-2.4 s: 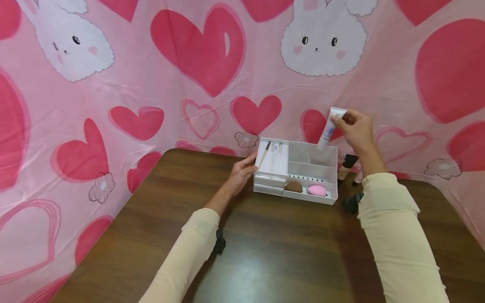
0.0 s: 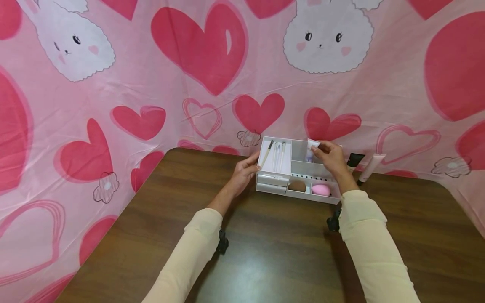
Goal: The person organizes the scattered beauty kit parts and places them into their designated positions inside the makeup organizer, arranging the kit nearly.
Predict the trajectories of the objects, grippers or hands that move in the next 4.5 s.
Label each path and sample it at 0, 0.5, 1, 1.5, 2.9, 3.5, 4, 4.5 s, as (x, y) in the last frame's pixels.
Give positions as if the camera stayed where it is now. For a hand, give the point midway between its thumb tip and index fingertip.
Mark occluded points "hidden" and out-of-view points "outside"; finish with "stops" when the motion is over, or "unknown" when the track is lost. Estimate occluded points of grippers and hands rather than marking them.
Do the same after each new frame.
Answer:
pink cosmetic tube: (370, 168) (370, 168) (370, 168) (370, 168) (377, 173) (377, 172) (376, 172) (383, 161)
right hand: (315, 145) (317, 144) (336, 138) (373, 141) (378, 155) unknown

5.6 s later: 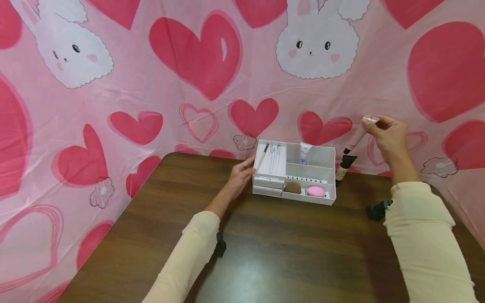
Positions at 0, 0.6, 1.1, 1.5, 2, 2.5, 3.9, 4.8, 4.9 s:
pink cosmetic tube: (359, 134) (339, 136) (324, 144) (320, 148) (316, 153) stops
right hand: (368, 118) (345, 119) (329, 128) (323, 134) (320, 141) (317, 147) (319, 147) (332, 135) (336, 136)

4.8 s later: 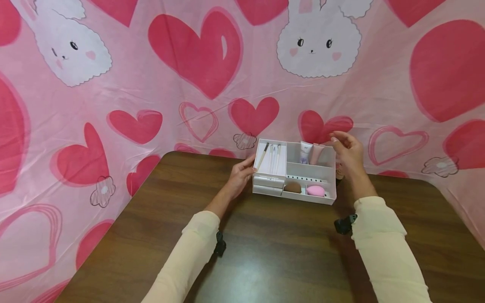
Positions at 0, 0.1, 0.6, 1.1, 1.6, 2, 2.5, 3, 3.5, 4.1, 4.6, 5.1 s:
black and beige foundation tube: (339, 173) (339, 173) (339, 173) (339, 173) (344, 168) (345, 169) (343, 170) (344, 171) (347, 169) (352, 162) (355, 153) (349, 148)
right hand: (333, 135) (337, 135) (363, 141) (357, 154) (348, 156) (349, 157) (350, 157) (350, 157) (353, 155) (360, 145) (367, 134) (360, 128)

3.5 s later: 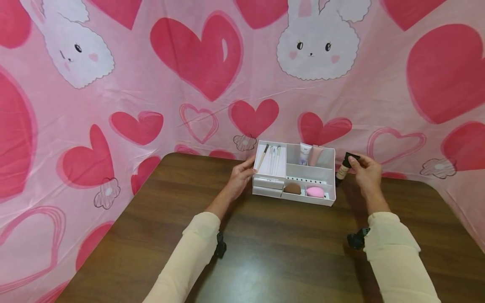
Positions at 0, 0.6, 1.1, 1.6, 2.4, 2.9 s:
black and beige foundation tube: (345, 167) (349, 158) (354, 149) (348, 144) (335, 151) hidden
right hand: (352, 156) (359, 146) (365, 135) (359, 129) (344, 139) unknown

